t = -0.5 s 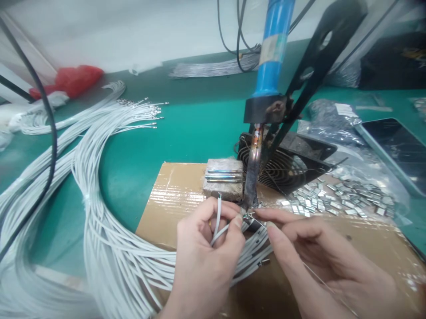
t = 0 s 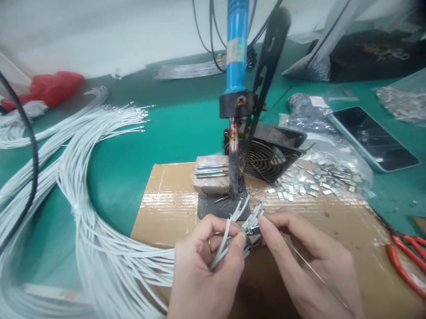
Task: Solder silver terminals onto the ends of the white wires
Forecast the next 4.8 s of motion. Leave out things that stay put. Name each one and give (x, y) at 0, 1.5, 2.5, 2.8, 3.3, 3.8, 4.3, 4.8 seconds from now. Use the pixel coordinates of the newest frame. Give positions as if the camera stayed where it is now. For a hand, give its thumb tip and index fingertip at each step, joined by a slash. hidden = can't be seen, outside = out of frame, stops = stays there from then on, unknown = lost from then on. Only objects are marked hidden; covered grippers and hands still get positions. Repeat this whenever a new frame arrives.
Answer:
thin solder wire: (313, 270) (315, 273) (316, 274) (331, 228) (370, 260) (360, 250) (336, 274) (320, 279)
white cable with silver terminal: (225, 251) (241, 256) (240, 258) (263, 290) stops
white cable: (225, 236) (232, 248) (232, 248) (240, 257) (230, 239) (236, 239) (235, 244) (238, 255)
small silver terminal: hidden hidden hidden hidden hidden (296, 231) (269, 236) (251, 250)
left hand: (249, 237)/(240, 242) (260, 245)/(248, 266) (259, 244)/(253, 269) (256, 254)/(268, 272) (244, 240)/(239, 248) (252, 239)/(243, 250) (250, 241)/(243, 253) (259, 250)/(243, 272)
right hand: (262, 220)/(261, 241) (260, 221)/(261, 250) (262, 224)/(263, 252) (361, 202)/(310, 214) (299, 201)/(291, 202) (297, 220)/(297, 236) (269, 233)/(264, 232) (250, 248)/(236, 241)

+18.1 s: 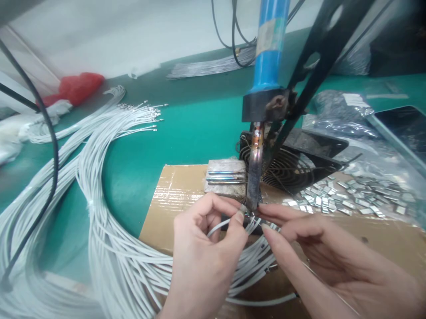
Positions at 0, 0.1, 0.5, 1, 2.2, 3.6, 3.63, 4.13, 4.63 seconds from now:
thin solder wire: hidden hidden (329, 286) (330, 290) (324, 284) stops

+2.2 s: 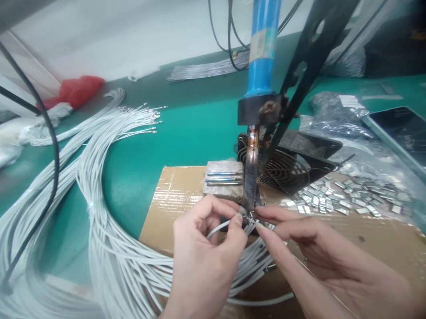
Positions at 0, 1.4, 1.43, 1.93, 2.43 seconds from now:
right hand: (262, 235)/(265, 245) (262, 228)/(263, 230) (262, 227)/(263, 227) (259, 235)/(265, 245) (261, 233)/(266, 241)

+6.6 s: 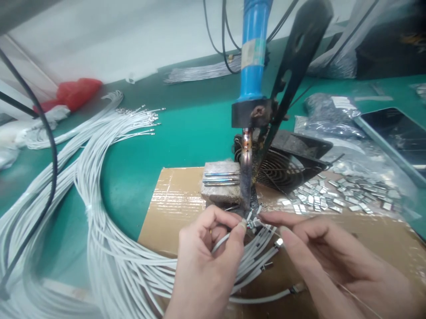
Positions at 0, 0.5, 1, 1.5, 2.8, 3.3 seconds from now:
thin solder wire: hidden (407, 268) (355, 261) (383, 297) outside outside
white cable: (222, 241) (262, 285) (262, 285) (262, 285) hidden hidden
white cable: hidden hidden hidden (229, 298) outside (232, 300)
left hand: (250, 227)/(241, 234) (242, 279)/(259, 292) (225, 277)/(235, 283) (225, 290)/(233, 315) (259, 318)/outside (248, 289)/(257, 311)

